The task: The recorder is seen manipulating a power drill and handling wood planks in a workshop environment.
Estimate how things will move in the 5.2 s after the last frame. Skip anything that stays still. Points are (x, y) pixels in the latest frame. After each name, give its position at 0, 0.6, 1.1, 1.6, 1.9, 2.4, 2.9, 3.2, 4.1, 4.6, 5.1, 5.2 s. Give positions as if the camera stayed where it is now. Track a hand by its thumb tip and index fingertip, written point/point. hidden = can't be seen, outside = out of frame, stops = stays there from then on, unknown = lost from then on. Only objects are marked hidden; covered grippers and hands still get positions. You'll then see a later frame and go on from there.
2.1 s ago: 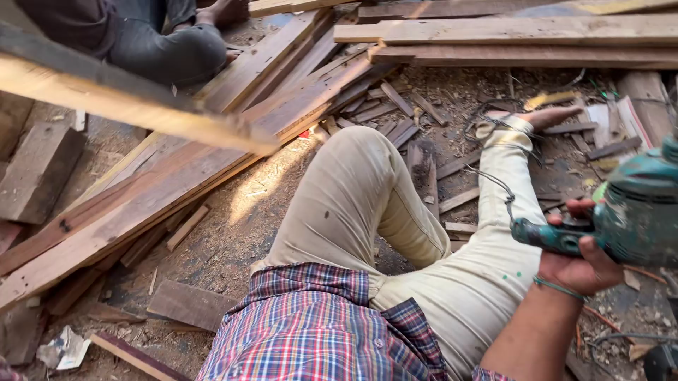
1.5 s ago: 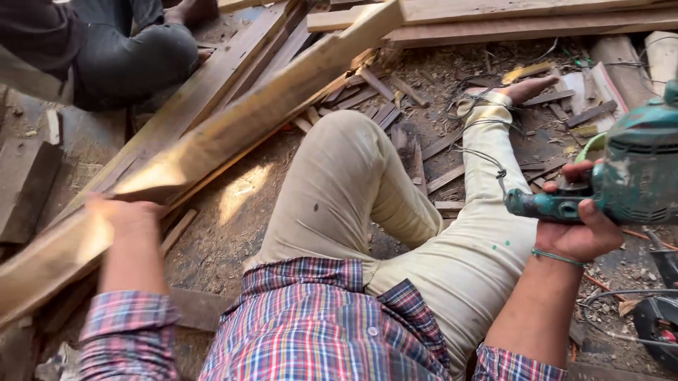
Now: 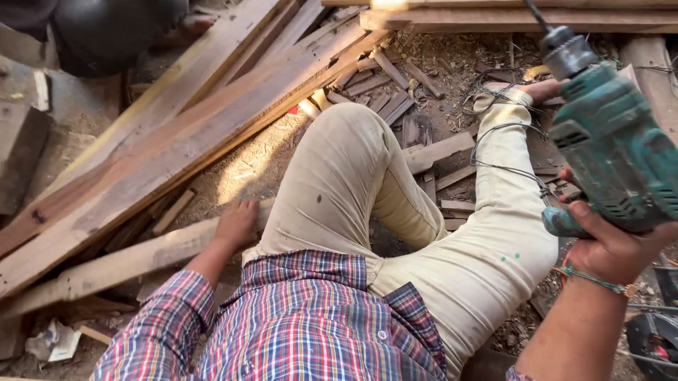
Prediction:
teal corded power drill: (612, 148) (562, 163) (503, 196) (490, 189) (505, 189) (511, 181) (510, 178) (509, 177) (494, 168) stops
long narrow pale wooden plank: (217, 231) (226, 230) (235, 246) (256, 213) stops
left hand: (254, 226)/(255, 202) (259, 233)/(254, 205) (256, 250)/(259, 216) (419, 173)/(433, 121) (482, 222)/(507, 174) (494, 193)/(506, 174) (491, 192)/(503, 168) (493, 191)/(502, 169) (493, 188)/(493, 162) (492, 188)/(495, 159) (494, 185)/(489, 158) (493, 185)/(489, 158)
right hand: (571, 194)/(612, 165) (559, 208)/(588, 195) (520, 230)/(540, 209) (505, 226)/(521, 210) (517, 208)/(522, 202) (519, 203)/(527, 195) (510, 201)/(524, 190) (511, 200)/(525, 189) (502, 180)/(511, 175) (501, 182)/(509, 174) (506, 180)/(511, 172) (506, 180)/(511, 172)

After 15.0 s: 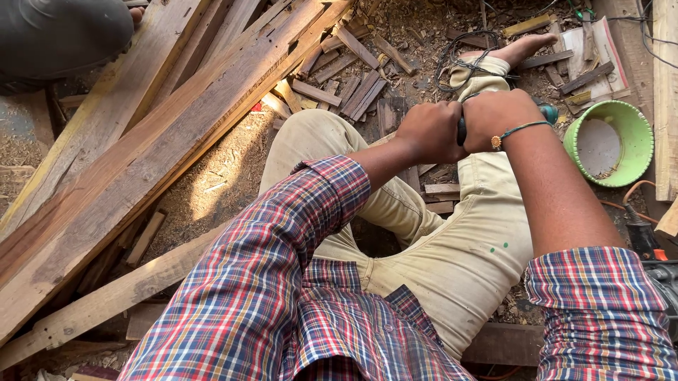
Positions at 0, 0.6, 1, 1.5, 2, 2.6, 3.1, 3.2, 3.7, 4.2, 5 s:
teal corded power drill: (462, 129) (463, 130) (462, 131) (463, 134) (473, 115) (465, 117) (463, 118) (464, 119) (468, 113) (464, 112) (437, 122)
left hand: (467, 147)/(450, 120) (469, 148)/(451, 122) (469, 146)/(451, 121) (463, 152)/(449, 129) (469, 133)/(458, 108) (461, 137)/(450, 111) (460, 139)/(451, 111) (461, 139)/(451, 111) (464, 135)/(457, 109) (484, 131)/(468, 106) (469, 131)/(463, 111)
right hand: (478, 140)/(480, 130) (477, 141)/(479, 130) (475, 141)/(480, 129) (477, 141)/(478, 136) (490, 122)/(491, 117) (483, 127)/(483, 120) (480, 128)/(482, 120) (481, 129)/(483, 120) stops

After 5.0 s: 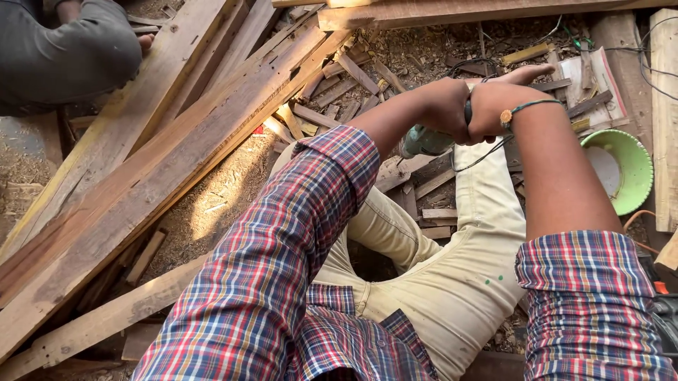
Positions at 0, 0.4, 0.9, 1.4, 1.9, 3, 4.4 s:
teal corded power drill: (436, 135) (444, 139) (446, 138) (444, 138) (468, 130) (470, 126) (468, 124)
left hand: (467, 145)/(462, 124) (477, 146)/(476, 122) (482, 149)/(479, 129) (471, 150)/(467, 130) (467, 153)/(462, 126) (468, 145)/(462, 125) (467, 146)/(458, 121)
right hand: (478, 139)/(486, 132) (490, 138)/(500, 129) (484, 145)/(495, 129) (480, 146)/(491, 133) stops

